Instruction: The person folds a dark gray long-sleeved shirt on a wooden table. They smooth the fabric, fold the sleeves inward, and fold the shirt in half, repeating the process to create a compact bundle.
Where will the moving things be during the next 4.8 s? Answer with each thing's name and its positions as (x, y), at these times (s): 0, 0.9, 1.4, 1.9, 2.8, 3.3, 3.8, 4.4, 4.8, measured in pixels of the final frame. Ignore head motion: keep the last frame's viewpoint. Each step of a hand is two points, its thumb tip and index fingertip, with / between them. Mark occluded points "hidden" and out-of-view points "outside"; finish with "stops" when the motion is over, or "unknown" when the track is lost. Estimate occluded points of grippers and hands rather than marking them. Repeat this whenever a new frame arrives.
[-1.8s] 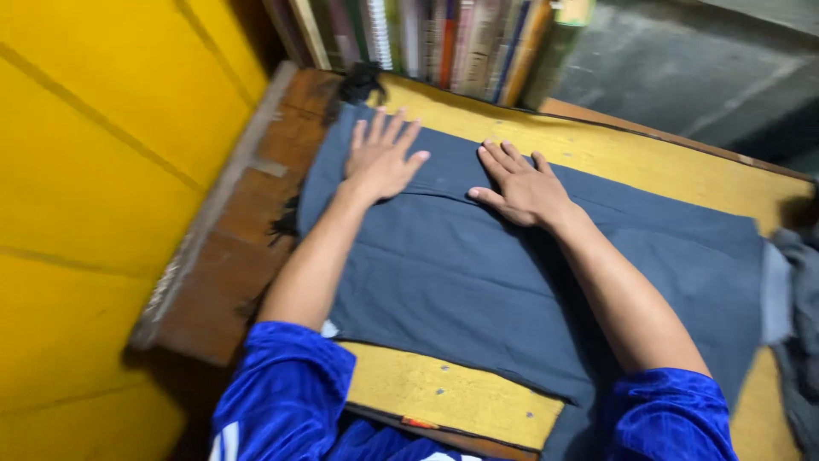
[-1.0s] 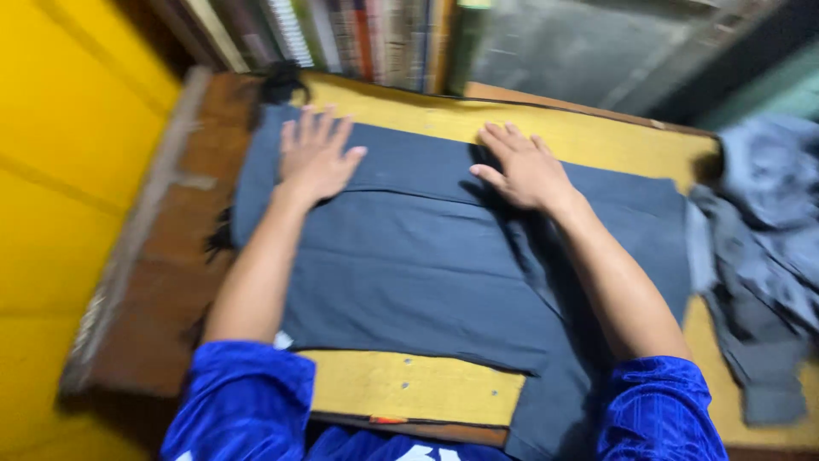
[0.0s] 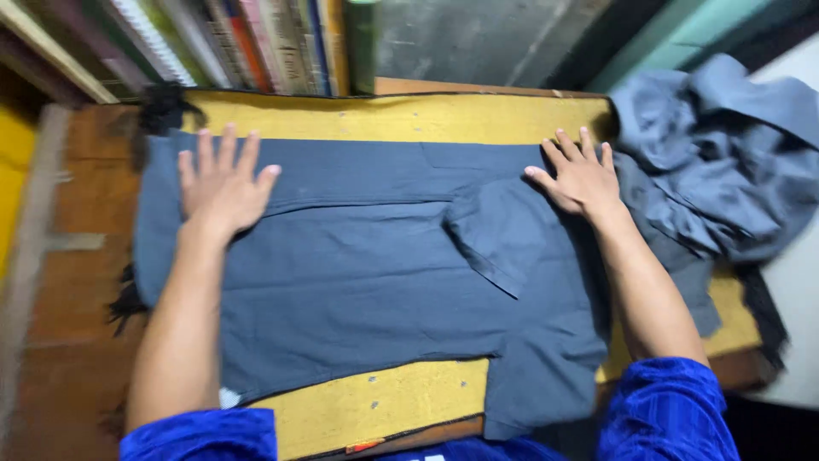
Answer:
dark gray shirt with light collar: (390, 256) (390, 256) (390, 256) (390, 256) (405, 258) (413, 264) (407, 262) stops
left hand: (271, 170)/(251, 140) (263, 178)/(243, 146) (257, 186)/(233, 156) (254, 193)/(235, 162) (457, 270)/(482, 240) (488, 275)/(485, 234) (475, 245)/(490, 239) (465, 236)/(467, 226) (478, 232)/(460, 226)
right hand: (531, 169)/(546, 145) (470, 173)/(478, 146) (388, 176)/(387, 134) (394, 192)/(402, 156) (547, 274)/(547, 255) (524, 267)/(522, 259) (504, 280)/(501, 251) (497, 300)/(504, 242) (489, 288)/(498, 256)

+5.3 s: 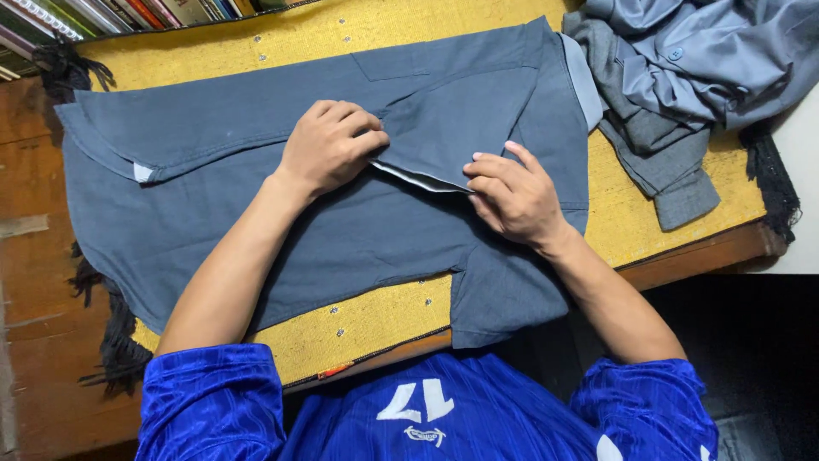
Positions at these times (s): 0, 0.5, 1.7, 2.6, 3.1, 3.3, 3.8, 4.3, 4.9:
left hand: (379, 141)/(380, 139) (412, 71)/(413, 55) (396, 66)/(387, 32) (399, 30)/(392, 18) (401, 13)/(391, 7) (393, 31)/(385, 2) (360, 49)/(348, 3) (438, 96)/(438, 52) (411, 88)/(400, 54)
right hand: (467, 194)/(468, 182) (514, 80)/(510, 69) (509, 80)/(509, 73) (511, 55)/(511, 41) (514, 35)/(516, 34) (511, 35)/(516, 18) (500, 43)/(506, 15) (469, 73)/(471, 38) (444, 112)/(435, 73)

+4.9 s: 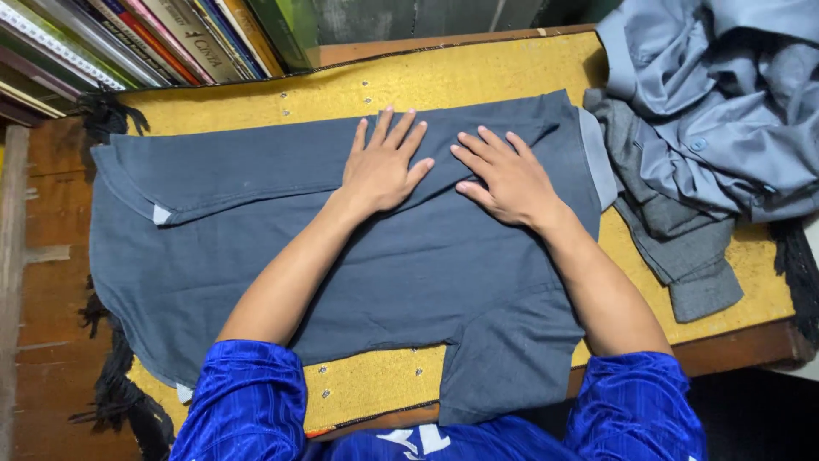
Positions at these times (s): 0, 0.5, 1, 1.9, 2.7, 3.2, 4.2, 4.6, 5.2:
left hand: (429, 163)/(421, 128) (385, 169)/(369, 135) (381, 179)/(366, 132) (441, 162)/(444, 127) (457, 177)/(450, 140) (416, 175)/(412, 142) (423, 177)/(416, 143) stops
right hand: (460, 188)/(454, 150) (459, 183)/(463, 169) (463, 174)/(464, 170) (475, 152)/(479, 126) (524, 137)/(528, 104) (448, 220)/(448, 169) (454, 210)/(458, 165) (498, 163)/(514, 134) (551, 160)/(555, 156)

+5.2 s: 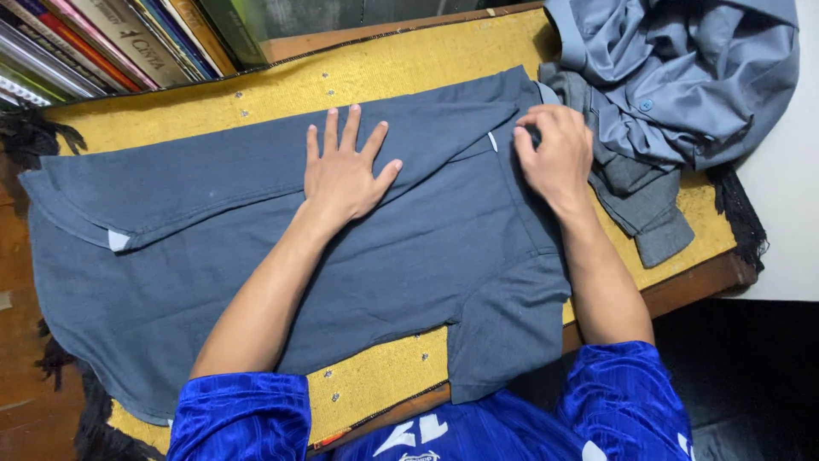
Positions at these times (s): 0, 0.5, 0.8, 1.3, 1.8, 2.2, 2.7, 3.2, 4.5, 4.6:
left hand: (397, 164)/(381, 128) (399, 162)/(382, 128) (399, 163)/(382, 128) (397, 162)/(382, 128) (398, 159)/(383, 124) (416, 150)/(413, 111) (422, 151)/(408, 110) (423, 155)/(404, 110) (377, 280)/(359, 231) (377, 280)/(359, 230)
right hand: (517, 131)/(520, 126) (495, 143)/(505, 143) (501, 138)/(508, 141) (443, 173)/(434, 142) (487, 151)/(492, 119) (440, 146)/(438, 113) (452, 132)/(454, 103) (457, 137)/(460, 103) (459, 235)/(458, 188) (488, 223)/(495, 180)

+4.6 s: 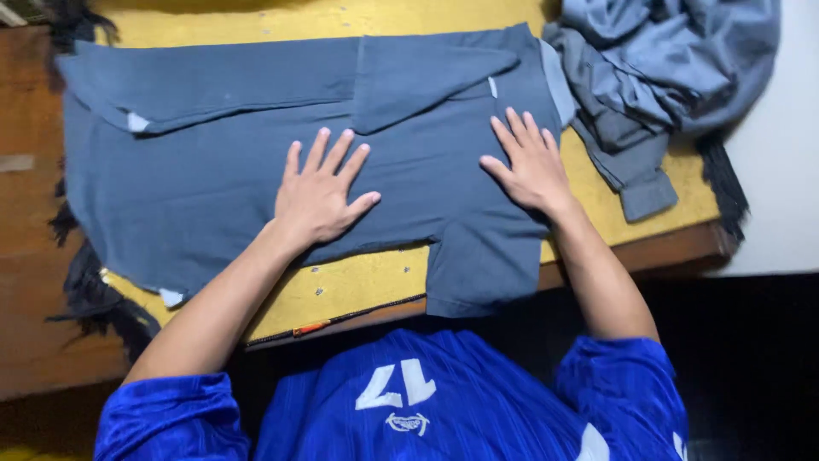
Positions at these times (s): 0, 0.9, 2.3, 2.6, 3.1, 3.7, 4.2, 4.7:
left hand: (374, 196)/(362, 151) (401, 196)/(400, 159) (493, 158)/(481, 115) (435, 173)/(412, 129) (214, 202)/(163, 177) (495, 161)/(490, 116) (229, 184)/(184, 149) (387, 161)/(376, 116)
right hand: (484, 160)/(496, 123) (496, 146)/(494, 118) (522, 147)/(504, 116) (519, 150)/(503, 118) (512, 157)/(502, 130) (522, 139)/(507, 111) (520, 155)/(505, 126) (499, 125)/(501, 96)

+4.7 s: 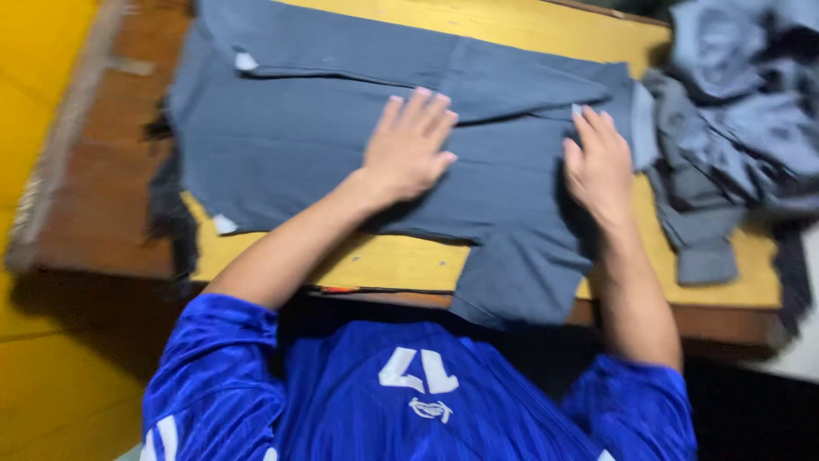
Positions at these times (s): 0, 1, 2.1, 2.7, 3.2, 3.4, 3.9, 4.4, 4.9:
left hand: (451, 154)/(450, 110) (326, 143)/(298, 100) (280, 167)/(231, 129) (544, 185)/(551, 145) (264, 182)/(233, 138) (306, 156)/(281, 114) (551, 198)/(563, 158) (304, 177)/(278, 134) (466, 139)/(462, 80)
right hand: (569, 144)/(579, 116) (536, 124)/(553, 96) (540, 128)/(557, 93) (576, 122)/(575, 96) (558, 127)/(570, 97) (553, 130)/(564, 100) (589, 125)/(590, 100) (561, 133)/(571, 104) (567, 127)/(578, 100)

